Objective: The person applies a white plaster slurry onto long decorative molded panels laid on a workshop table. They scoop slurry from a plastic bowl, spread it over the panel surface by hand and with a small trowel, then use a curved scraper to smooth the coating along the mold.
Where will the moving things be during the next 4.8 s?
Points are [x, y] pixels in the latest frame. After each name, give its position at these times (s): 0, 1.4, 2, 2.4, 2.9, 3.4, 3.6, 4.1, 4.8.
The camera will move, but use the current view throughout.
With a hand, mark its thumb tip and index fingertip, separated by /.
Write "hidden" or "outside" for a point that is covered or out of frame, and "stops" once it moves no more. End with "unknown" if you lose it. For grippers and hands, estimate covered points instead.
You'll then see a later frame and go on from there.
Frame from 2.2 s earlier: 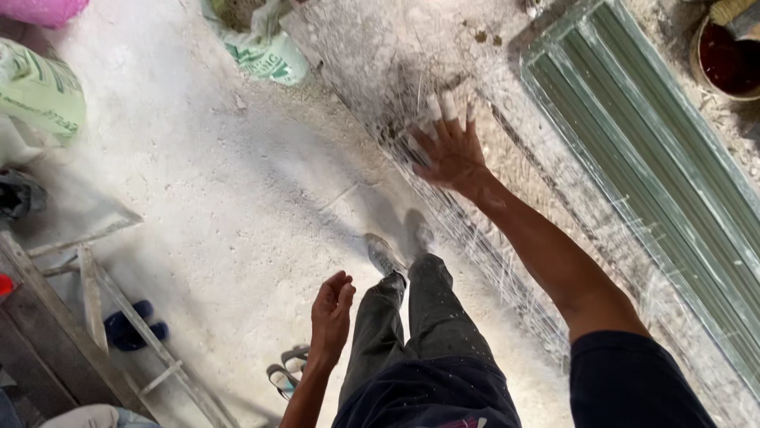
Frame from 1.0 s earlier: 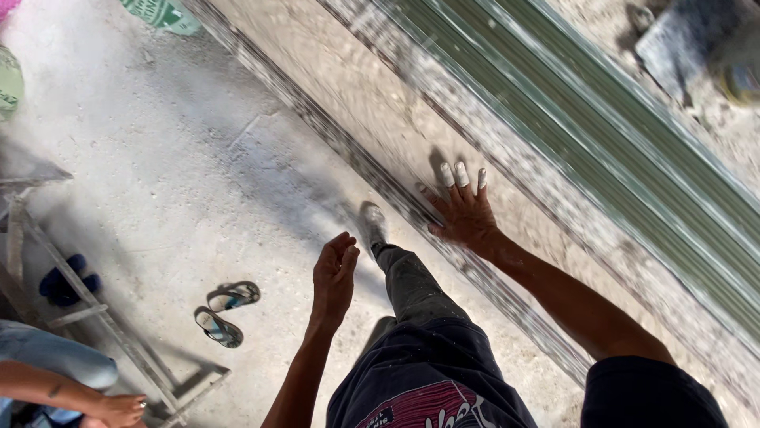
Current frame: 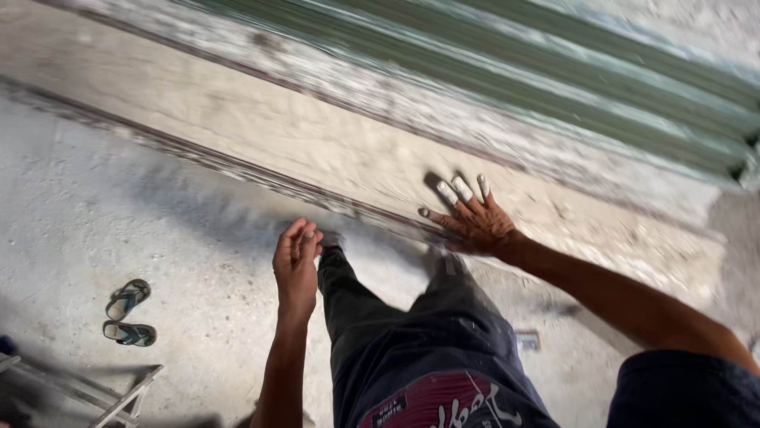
left hand: [307, 234]/[304, 220] [462, 238]/[451, 220] [330, 209]/[328, 197] [135, 180]/[143, 171] outside outside outside outside outside
right hand: [440, 251]/[420, 211] [676, 265]/[706, 275] [654, 247]/[689, 277] [524, 195]/[561, 223] [368, 137]/[405, 169] [163, 68]/[208, 99] [71, 35]/[120, 64] outside outside

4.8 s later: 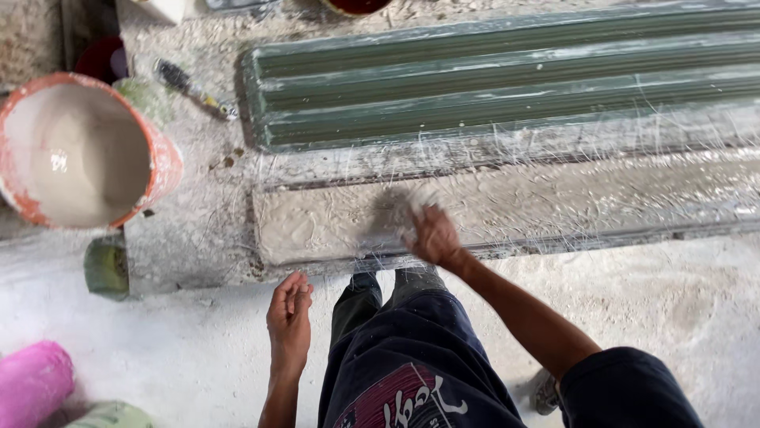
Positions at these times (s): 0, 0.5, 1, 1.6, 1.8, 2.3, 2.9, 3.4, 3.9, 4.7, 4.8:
left hand: [302, 289]/[298, 274] [302, 298]/[294, 286] [283, 312]/[278, 303] [273, 318]/[270, 309] [269, 318]/[265, 308] [268, 315]/[266, 305] [284, 324]/[280, 315] [298, 308]/[294, 297] [297, 298]/[291, 286] [280, 319]/[276, 308] [277, 310]/[278, 300]
right hand: [398, 228]/[410, 195] [346, 235]/[348, 197] [290, 234]/[275, 194] [293, 249]/[265, 219] [290, 260]/[258, 235] [275, 203]/[282, 208] [286, 227]/[284, 194] [474, 210]/[477, 178] [290, 192]/[300, 198] [353, 186]/[360, 180] [352, 170]/[356, 186]

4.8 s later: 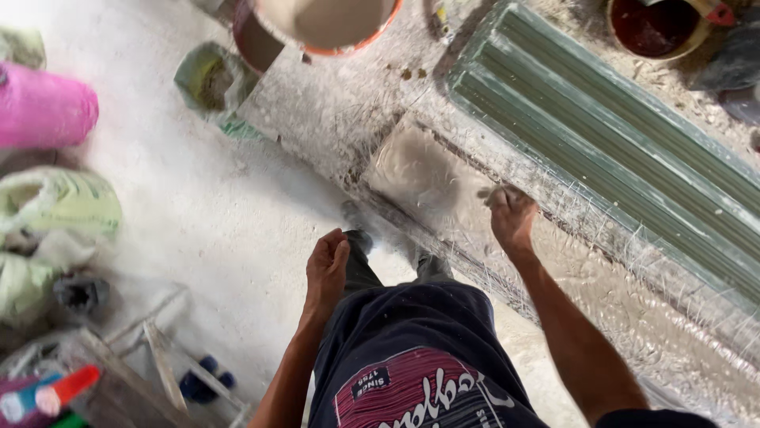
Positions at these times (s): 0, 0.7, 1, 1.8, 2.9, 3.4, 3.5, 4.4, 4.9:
left hand: [344, 243]/[345, 233] [347, 198]/[354, 181] [363, 219]/[363, 192] [347, 196]/[355, 191] [354, 206]/[365, 208] [390, 244]/[408, 243] [408, 262]/[426, 258] [391, 255]/[407, 259] [460, 303]/[465, 298]
right hand: [493, 184]/[483, 198] [394, 209]/[397, 217] [349, 242]/[355, 233] [372, 239]/[380, 224] [365, 232]/[372, 223] [396, 271]/[410, 256] [407, 275]/[421, 265] [424, 290]/[432, 286] [471, 322]/[478, 323]

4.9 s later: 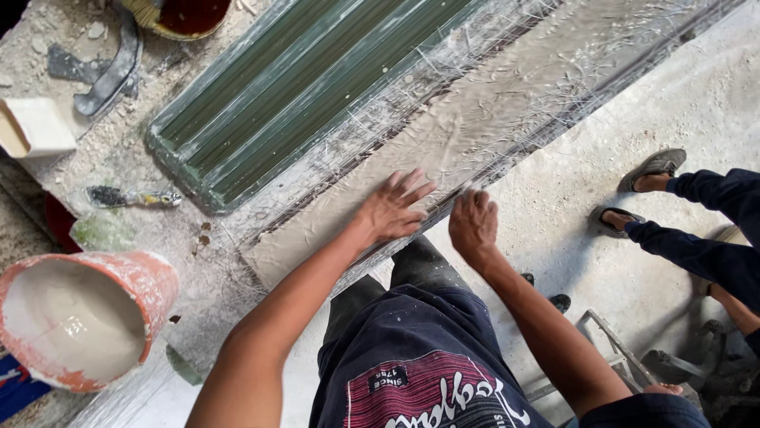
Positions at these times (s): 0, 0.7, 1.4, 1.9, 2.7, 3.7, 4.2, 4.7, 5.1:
plaster-coated putty knife with yellow handle: [134, 197] [134, 197] [134, 197] [190, 237] [276, 297] [415, 246] [560, 143] [748, 5] outside
left hand: [425, 227]/[427, 215] [386, 224]/[384, 209] [276, 281]/[257, 271] [250, 311]/[224, 308] [260, 300]/[276, 299] [353, 242]/[350, 211] [465, 158]/[471, 125] [581, 62]/[592, 22] outside
right hand: [457, 213]/[462, 204] [455, 207]/[462, 199] [247, 207]/[251, 191] [142, 155]/[130, 142] [292, 292]/[286, 291] [405, 240]/[400, 234] [535, 159]/[532, 148] [687, 36]/[692, 16] outside

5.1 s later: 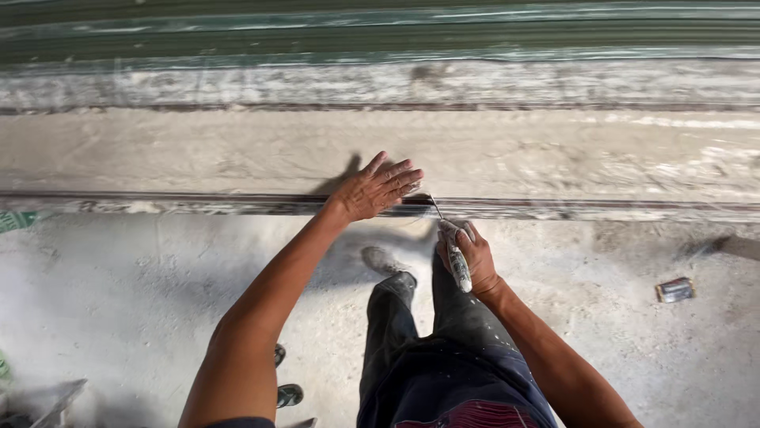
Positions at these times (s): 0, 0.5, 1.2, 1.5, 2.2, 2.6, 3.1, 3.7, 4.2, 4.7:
plaster-coated putty knife with yellow handle: [451, 245] [670, 248] [561, 232] [612, 248] outside outside outside outside outside outside
left hand: [403, 201]/[424, 178] [514, 204]/[538, 176] [446, 189]/[449, 160] [492, 206]/[511, 177] [661, 211]/[701, 190] outside outside outside outside outside
right hand: [441, 242]/[444, 226] [609, 240]/[608, 231] [513, 231]/[523, 231] [565, 241]/[569, 234] outside outside outside outside outside outside

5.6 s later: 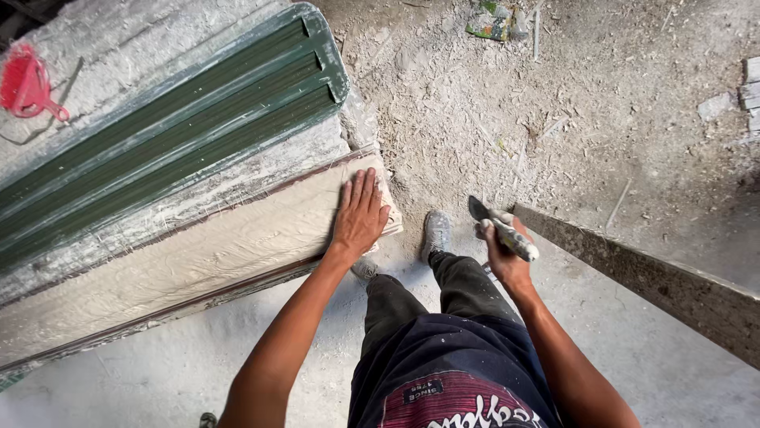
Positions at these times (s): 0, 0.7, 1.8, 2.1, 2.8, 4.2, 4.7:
plaster-coated putty knife with yellow handle: [503, 229] [489, 219] [428, 155] [432, 154] [349, 107] [97, 202] [4, 251]
left hand: [389, 206]/[378, 178] [391, 204]/[378, 181] [360, 158]/[325, 149] [396, 183]/[371, 166] [437, 156]/[419, 140] [165, 243]/[152, 231] [65, 282]/[57, 268]
right hand: [488, 225]/[492, 213] [470, 216]/[475, 203] [422, 155]/[415, 149] [426, 153]/[421, 152] [359, 131]/[363, 116] [101, 218]/[106, 208] [9, 267]/[13, 257]

